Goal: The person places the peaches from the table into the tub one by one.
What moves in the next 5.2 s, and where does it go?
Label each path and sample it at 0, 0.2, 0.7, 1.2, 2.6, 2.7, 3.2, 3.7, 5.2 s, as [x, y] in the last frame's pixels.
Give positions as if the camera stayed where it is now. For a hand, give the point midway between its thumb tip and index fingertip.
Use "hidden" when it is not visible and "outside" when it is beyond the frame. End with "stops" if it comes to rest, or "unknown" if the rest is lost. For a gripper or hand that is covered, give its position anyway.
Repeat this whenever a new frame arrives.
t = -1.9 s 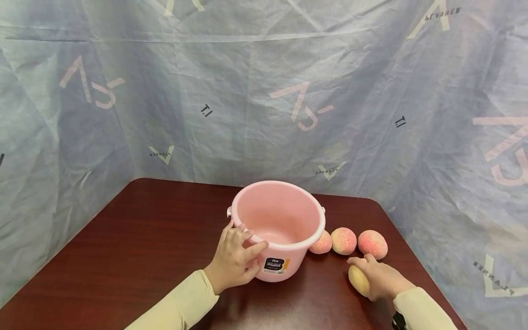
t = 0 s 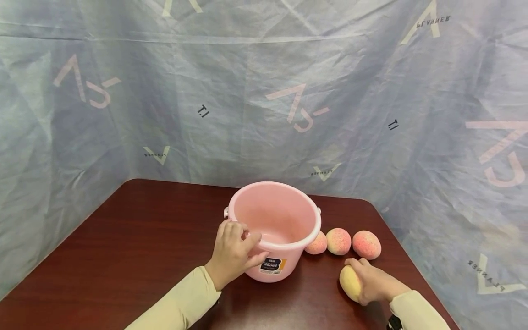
yellow peach with pink blush: [355, 282] [355, 283] [355, 282] [354, 283] [351, 276] [350, 276] [350, 273] [346, 270] [346, 257]
right hand: [357, 284] [356, 285] [355, 285] [355, 284] [352, 277] [351, 277] [351, 274] [346, 273] [347, 257]

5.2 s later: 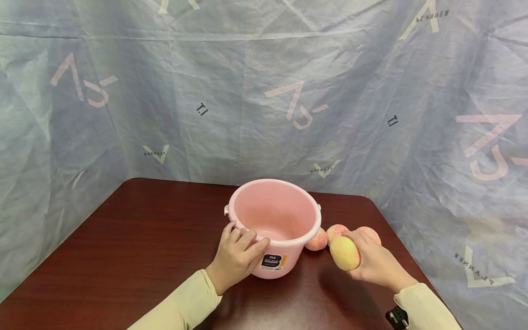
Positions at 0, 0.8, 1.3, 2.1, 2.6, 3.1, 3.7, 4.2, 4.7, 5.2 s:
yellow peach with pink blush: [346, 253] [348, 251] [347, 253] [347, 251] [347, 249] [347, 246] [346, 242] [346, 236] [343, 230] [341, 227]
right hand: [348, 253] [349, 252] [349, 253] [348, 250] [346, 249] [347, 247] [347, 242] [346, 236] [343, 232] [342, 228]

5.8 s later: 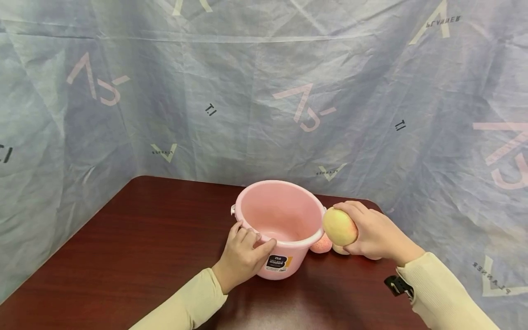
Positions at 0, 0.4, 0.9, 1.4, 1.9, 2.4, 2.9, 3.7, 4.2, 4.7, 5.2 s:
yellow peach with pink blush: [342, 226] [339, 224] [335, 220] [331, 220] [326, 217] [317, 214] [309, 213] [301, 215] [300, 215] [300, 213] [297, 212]
right hand: [340, 229] [339, 226] [336, 220] [332, 220] [327, 217] [316, 217] [308, 215] [300, 216] stops

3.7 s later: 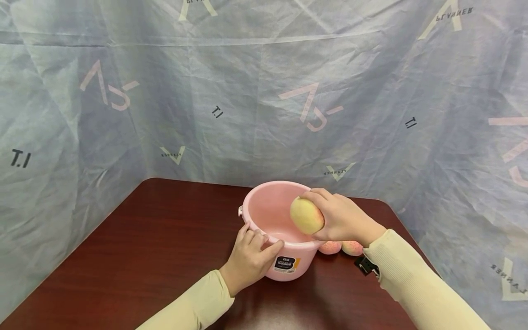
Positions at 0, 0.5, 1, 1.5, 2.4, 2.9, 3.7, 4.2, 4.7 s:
yellow peach with pink blush: [308, 215] [307, 215] [307, 213] [304, 211] [300, 211] [297, 216] [294, 219] [290, 222] [289, 224]
right hand: [307, 216] [307, 216] [307, 214] [305, 213] [300, 212] [296, 217] [293, 216] [290, 220] [290, 221]

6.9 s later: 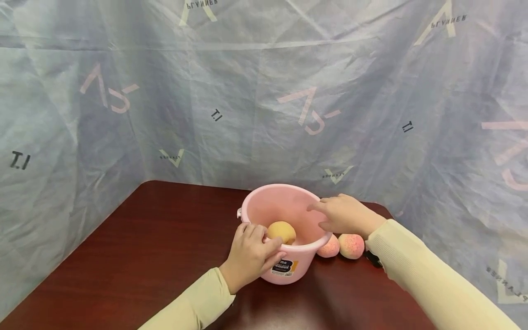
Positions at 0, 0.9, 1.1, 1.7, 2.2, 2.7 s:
right hand: [316, 218] [331, 220] [339, 223] [340, 231] [342, 237] [337, 240]

